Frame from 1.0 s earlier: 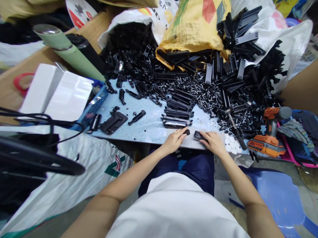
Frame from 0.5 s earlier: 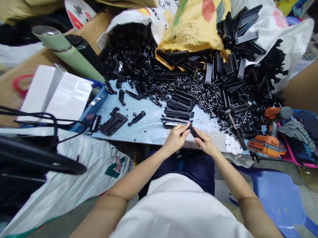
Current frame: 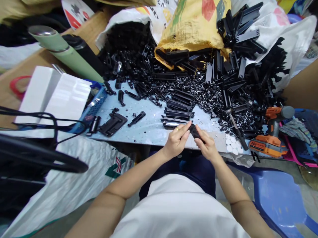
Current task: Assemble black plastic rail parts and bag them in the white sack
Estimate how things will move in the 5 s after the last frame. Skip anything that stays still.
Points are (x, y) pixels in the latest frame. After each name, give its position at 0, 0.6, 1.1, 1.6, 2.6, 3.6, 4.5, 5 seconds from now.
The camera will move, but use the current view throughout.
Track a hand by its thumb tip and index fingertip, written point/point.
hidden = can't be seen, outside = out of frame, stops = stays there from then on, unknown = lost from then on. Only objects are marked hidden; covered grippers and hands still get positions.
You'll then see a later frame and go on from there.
black plastic rail housing: (194, 132) (193, 131) (195, 139) (193, 140) (194, 139) (190, 138) (192, 137) (192, 137)
long thin black strip: hidden hidden hidden hidden hidden (206, 148) (212, 145) (212, 145)
left hand: (187, 133)/(193, 122) (187, 133)/(188, 124) (186, 138)/(195, 135) (184, 138)/(192, 136) (188, 139)/(193, 136) (195, 139)/(198, 136) (205, 127)/(206, 123) (197, 113)/(200, 113)
right hand: (196, 140)/(193, 125) (194, 137)/(191, 125) (249, 93)/(249, 90) (252, 99)/(250, 102) (277, 90)/(273, 90) (207, 150)/(210, 146) (211, 134)/(212, 132) (209, 111)/(208, 114)

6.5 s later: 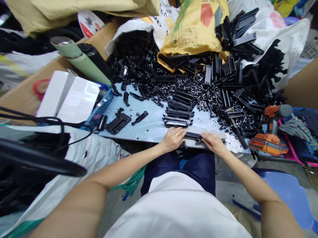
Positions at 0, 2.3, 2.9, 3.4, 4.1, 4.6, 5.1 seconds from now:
orange cordless drill: (272, 129) (283, 131) (188, 73) (181, 73) (172, 88) (173, 101) (190, 95)
left hand: (183, 137)/(186, 131) (190, 106)/(184, 100) (196, 113)/(190, 102) unknown
right hand: (202, 139)/(198, 136) (267, 114)/(275, 118) (181, 82)/(184, 81) (180, 86)/(181, 84) (173, 98)/(175, 98) (172, 112)/(174, 109) unknown

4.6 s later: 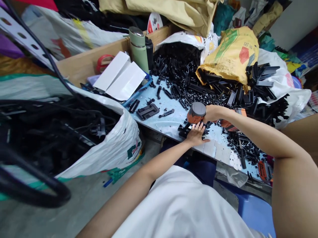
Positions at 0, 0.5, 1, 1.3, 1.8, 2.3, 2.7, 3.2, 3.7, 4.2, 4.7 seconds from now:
orange cordless drill: (213, 116) (226, 115) (237, 114) (243, 114) (242, 116) (241, 122) (243, 128) (239, 135) (259, 160) (281, 165) hidden
left hand: (209, 141)/(204, 127) (209, 141)/(203, 127) (207, 125)/(204, 117) (205, 121)/(205, 114) (204, 120)/(205, 114) (207, 132)/(203, 124) (199, 144)/(200, 129) (198, 143)/(200, 131) (196, 143)/(200, 131) (195, 143)/(199, 132) (183, 131)/(183, 131)

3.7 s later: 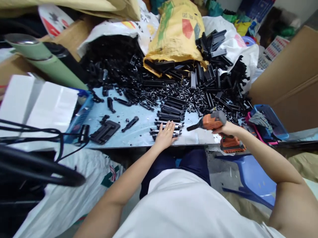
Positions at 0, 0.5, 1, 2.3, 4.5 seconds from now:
orange cordless drill: (224, 130) (250, 122) hidden (239, 123) hidden
bunch of assembled black rails: (170, 119) (170, 119) (170, 119) (164, 124) outside
left hand: (175, 136)/(174, 124) (175, 137)/(174, 125) (156, 132)/(157, 131) (164, 131)/(166, 133) outside
right hand: (216, 132)/(213, 127) (239, 115)/(242, 116) (213, 106)/(215, 103) (164, 124)/(166, 110) outside

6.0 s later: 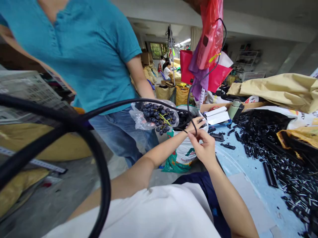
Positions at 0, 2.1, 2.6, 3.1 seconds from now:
black cable: (191, 133) (229, 153) (238, 145) (233, 139)
right hand: (189, 134)/(187, 132) (225, 145)/(223, 147) (230, 141)/(230, 141) (231, 139)/(232, 139)

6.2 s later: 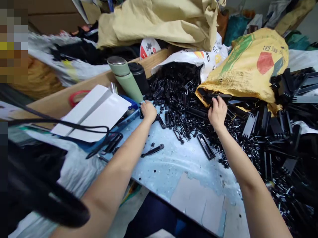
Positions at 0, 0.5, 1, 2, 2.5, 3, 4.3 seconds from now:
black cable: (84, 128) (84, 128) (84, 128) (84, 128) (84, 128) outside outside
black plastic rail housing: (215, 99) (213, 116) (205, 178) (205, 201) (207, 185) outside outside
black plastic rail insert: (142, 112) (183, 132) (191, 178) (200, 201) (197, 188) hidden hidden
left hand: (154, 104)/(151, 105) (180, 134)/(184, 129) (186, 179)/(191, 174) (199, 209)/(205, 194) (185, 194)/(186, 179) outside unknown
right hand: (210, 109)/(210, 101) (211, 119)/(214, 115) (204, 187)/(207, 173) (203, 208)/(203, 182) (199, 175)/(201, 165) unknown

